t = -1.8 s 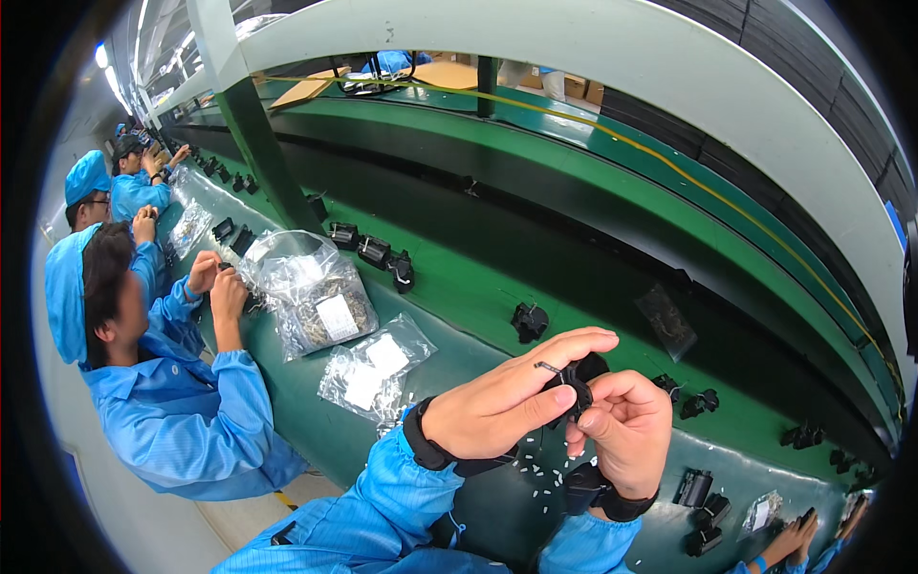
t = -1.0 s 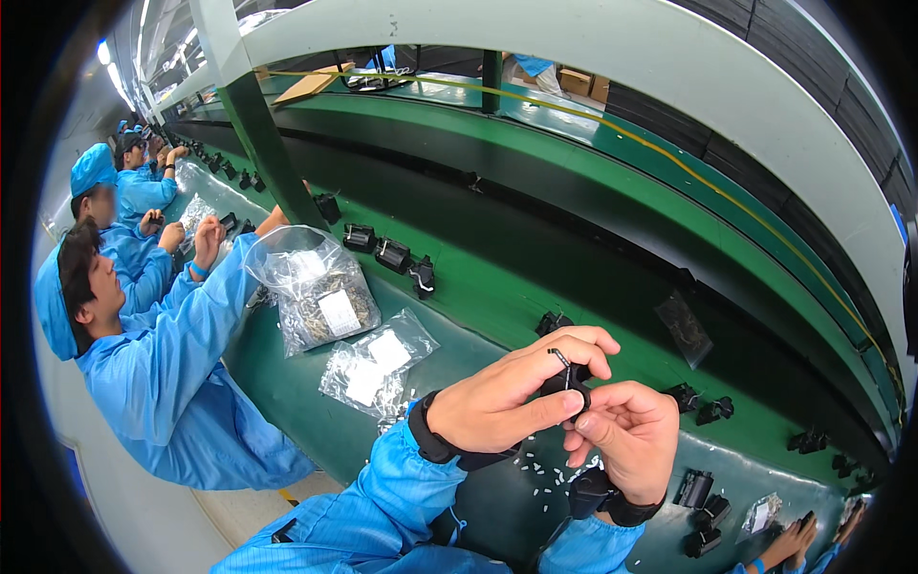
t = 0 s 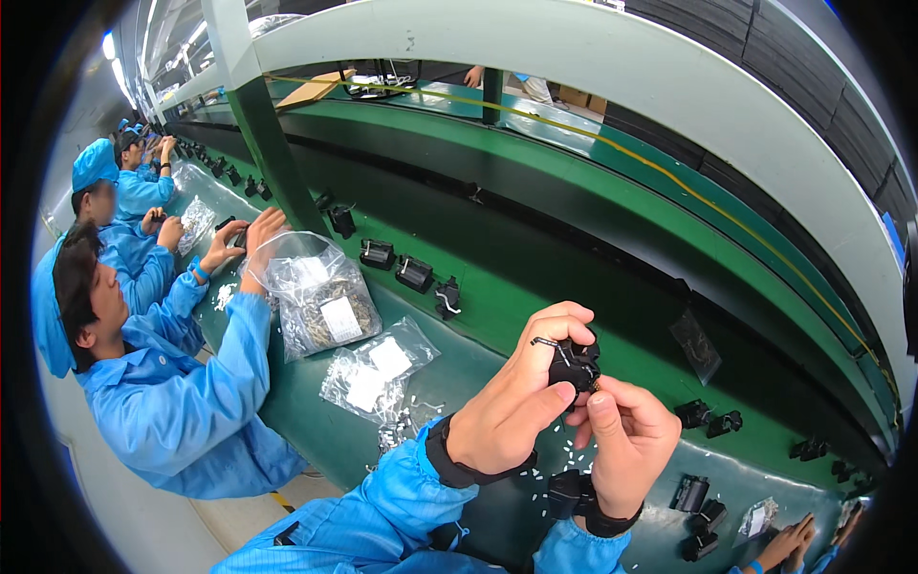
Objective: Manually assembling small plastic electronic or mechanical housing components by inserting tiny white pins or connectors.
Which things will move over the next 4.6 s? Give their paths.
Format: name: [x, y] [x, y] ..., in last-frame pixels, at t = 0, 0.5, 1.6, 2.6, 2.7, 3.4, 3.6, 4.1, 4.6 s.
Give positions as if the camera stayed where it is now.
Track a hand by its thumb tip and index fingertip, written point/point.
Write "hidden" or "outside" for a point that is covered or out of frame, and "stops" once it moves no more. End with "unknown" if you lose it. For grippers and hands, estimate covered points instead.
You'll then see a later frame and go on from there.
black plastic housing: [575, 366] [584, 372] [588, 368] [255, 427] [254, 420] [185, 545] [328, 551] [358, 410] [341, 410]
left hand: [563, 396]/[585, 332] [574, 398]/[590, 341] [570, 381]/[578, 359] [610, 378]/[602, 370] [614, 375]/[607, 366] [621, 379]/[619, 368] [582, 392]/[587, 396] [492, 370]/[507, 364] [478, 387]/[493, 379]
right hand: [591, 396]/[594, 377] [604, 392]/[594, 387] [600, 380]/[588, 390] [640, 357]/[645, 331] [642, 354]/[648, 329] [642, 375]/[654, 352] [610, 426]/[619, 390] [616, 456]/[614, 434] [577, 464]/[577, 442]

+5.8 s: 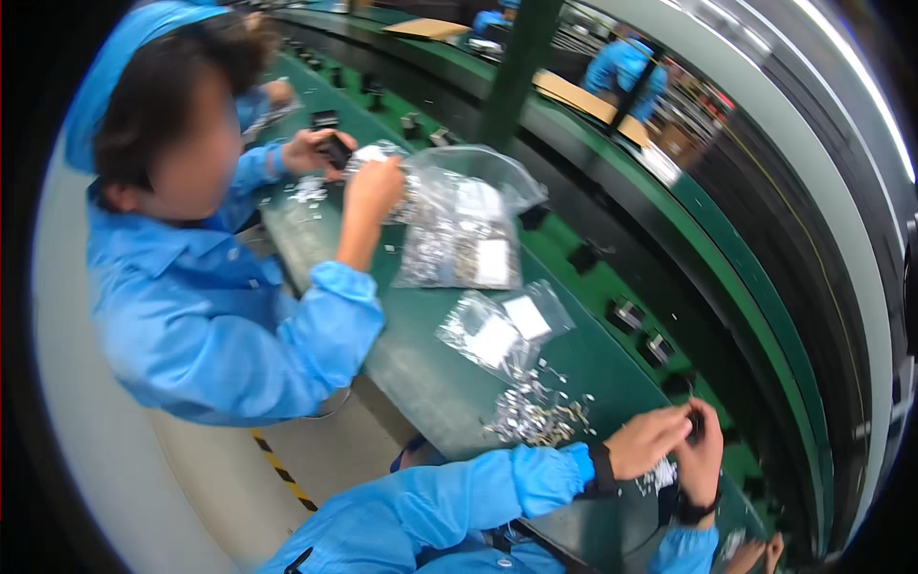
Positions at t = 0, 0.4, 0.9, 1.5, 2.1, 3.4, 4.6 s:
black plastic housing: [693, 425] [743, 374] [777, 459] stops
left hand: [686, 426]/[689, 409] [671, 445]/[671, 452] [675, 481]/[670, 484] [683, 499]/[659, 527] [667, 463]/[659, 463] [654, 484]/[658, 479] [677, 474]/[667, 489]
right hand: [673, 436]/[695, 405] [722, 389]/[734, 370] [717, 433]/[739, 386] [598, 409]/[601, 399] [674, 466]/[678, 461] [668, 478]/[668, 474] [686, 470]/[685, 466]

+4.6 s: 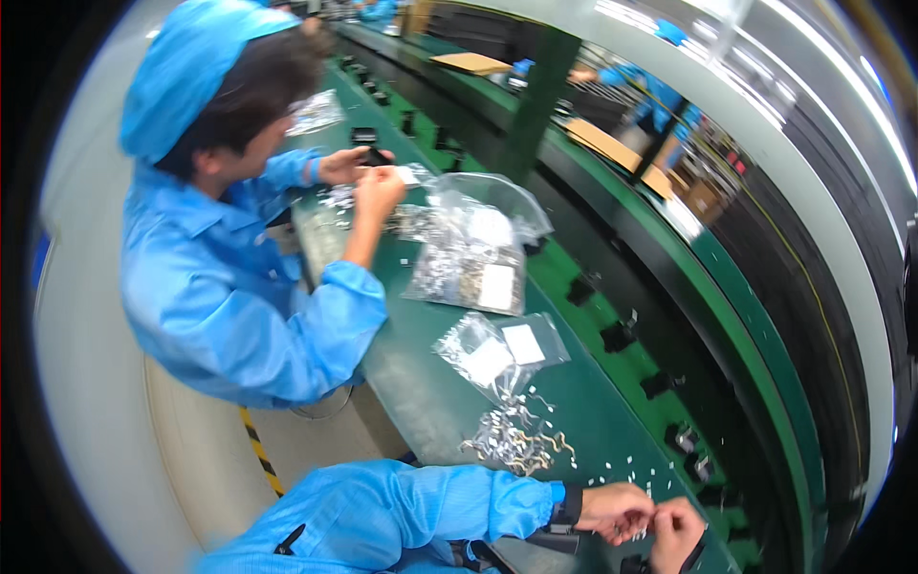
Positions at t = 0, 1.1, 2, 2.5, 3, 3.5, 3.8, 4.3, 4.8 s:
black plastic housing: [681, 438] [683, 446] [655, 493] [663, 503] [661, 498] [665, 493] [668, 491] [663, 508] [662, 499]
bent metal strip: hidden hidden [649, 521] [636, 523] [638, 520] [635, 520] [626, 519] [615, 528] [615, 519]
left hand: [651, 513]/[640, 529] [629, 451]/[634, 473] [608, 521]/[641, 463] [605, 527]/[651, 475] [607, 523]/[646, 472] [616, 521]/[643, 465] [617, 520]/[645, 464] [608, 533]/[635, 501] [620, 531]/[653, 493]
right hand: [662, 511]/[661, 506] [674, 469]/[704, 438] [658, 523]/[661, 507] [636, 525]/[660, 504] [639, 523]/[656, 508] [635, 523]/[650, 509] [626, 525]/[636, 511] [609, 538]/[615, 522] [620, 530]/[620, 517]

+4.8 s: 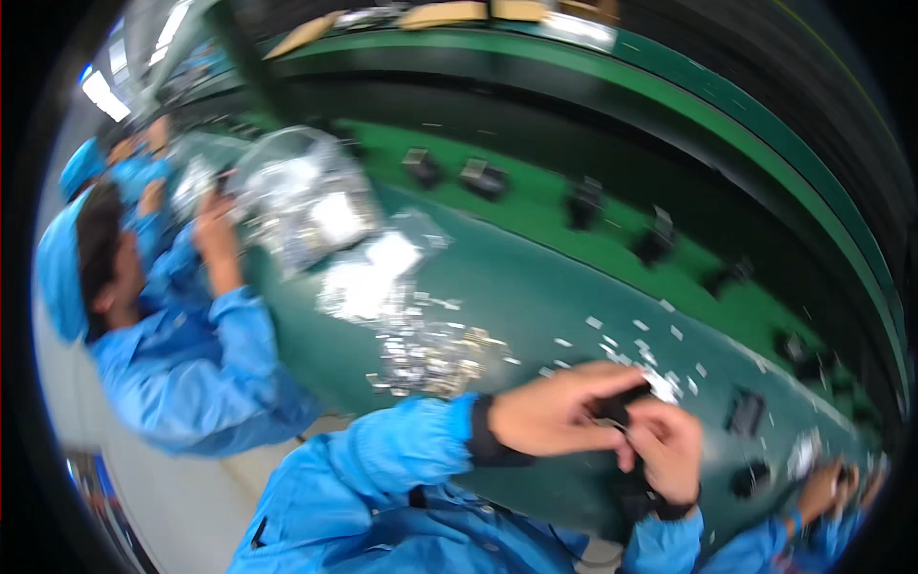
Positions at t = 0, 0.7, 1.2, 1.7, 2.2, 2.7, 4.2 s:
black plastic housing: [620, 405] hidden hidden hidden hidden hidden [621, 385]
left hand: [615, 441]/[651, 374] [653, 441]/[670, 392] [674, 424]/[684, 389] [666, 429]/[681, 395] [680, 414]/[683, 373] [684, 426]/[682, 392] [609, 403]/[635, 356]
right hand: [630, 432]/[625, 414] [659, 425]/[662, 404] [663, 417]/[663, 395] [666, 422]/[667, 401] [674, 420]/[674, 408] [677, 417]/[673, 405] [625, 419]/[630, 410]

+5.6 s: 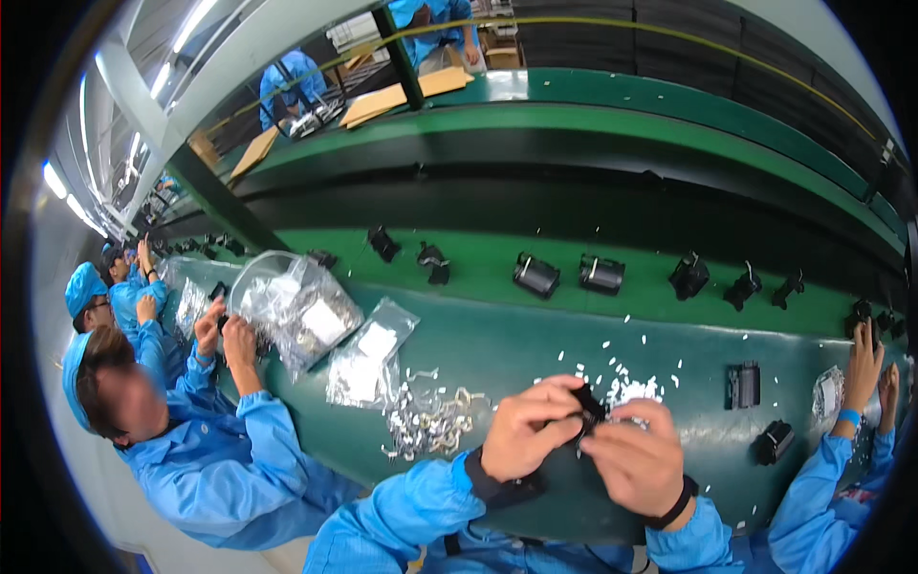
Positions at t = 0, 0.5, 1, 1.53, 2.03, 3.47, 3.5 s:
black plastic housing: [587, 408] [609, 358] [551, 217] [676, 251] stops
black plastic housing: [536, 274] [536, 274] [561, 272] [582, 271] [631, 279] hidden hidden
black plastic housing: [601, 274] [601, 274] hidden hidden hidden [692, 280] [690, 281]
left hand: [575, 421]/[586, 415] [558, 378]/[577, 352] [498, 361]/[487, 312] [516, 359]/[507, 314] [521, 354]/[523, 317] [592, 333]/[573, 302] [591, 333]/[576, 306]
right hand: [600, 454]/[590, 445] [577, 400]/[599, 347] [518, 246]/[521, 203] [578, 272]/[581, 237] [619, 306]/[632, 262] [698, 298]/[696, 262] [702, 311]/[700, 274]

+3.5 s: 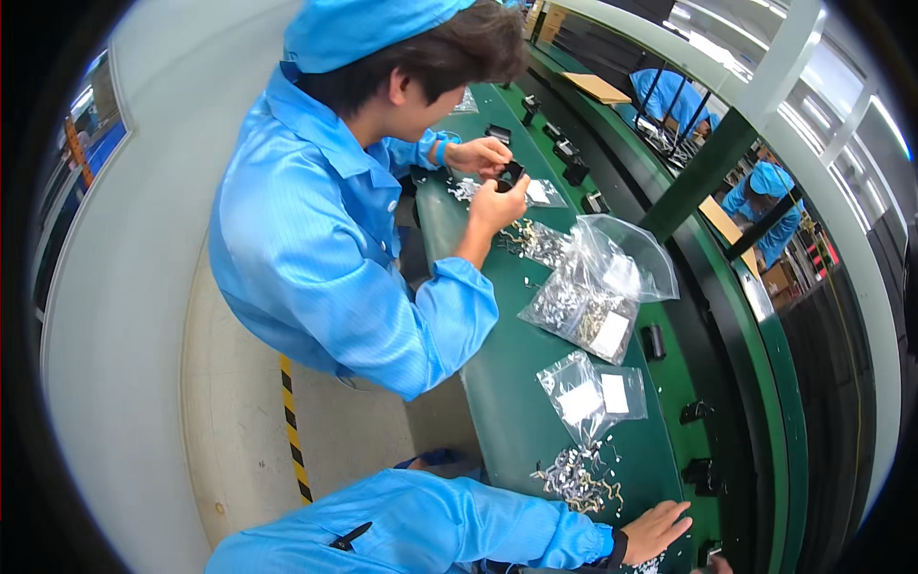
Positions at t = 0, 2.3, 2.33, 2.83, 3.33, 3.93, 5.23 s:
black plastic housing: [710, 554] hidden hidden hidden outside stops
bent metal strip: [621, 496] [621, 496] [621, 496] [624, 495] [642, 475] [653, 556] [657, 562]
left hand: [678, 530]/[686, 509] outside outside outside outside [647, 565]/[649, 559] [644, 562]/[652, 559]
right hand: [697, 572]/[714, 556] [655, 515]/[665, 496] [640, 501]/[648, 483] [628, 486]/[629, 484] [633, 484]/[633, 476] [647, 571]/[657, 563] [648, 570]/[657, 565]

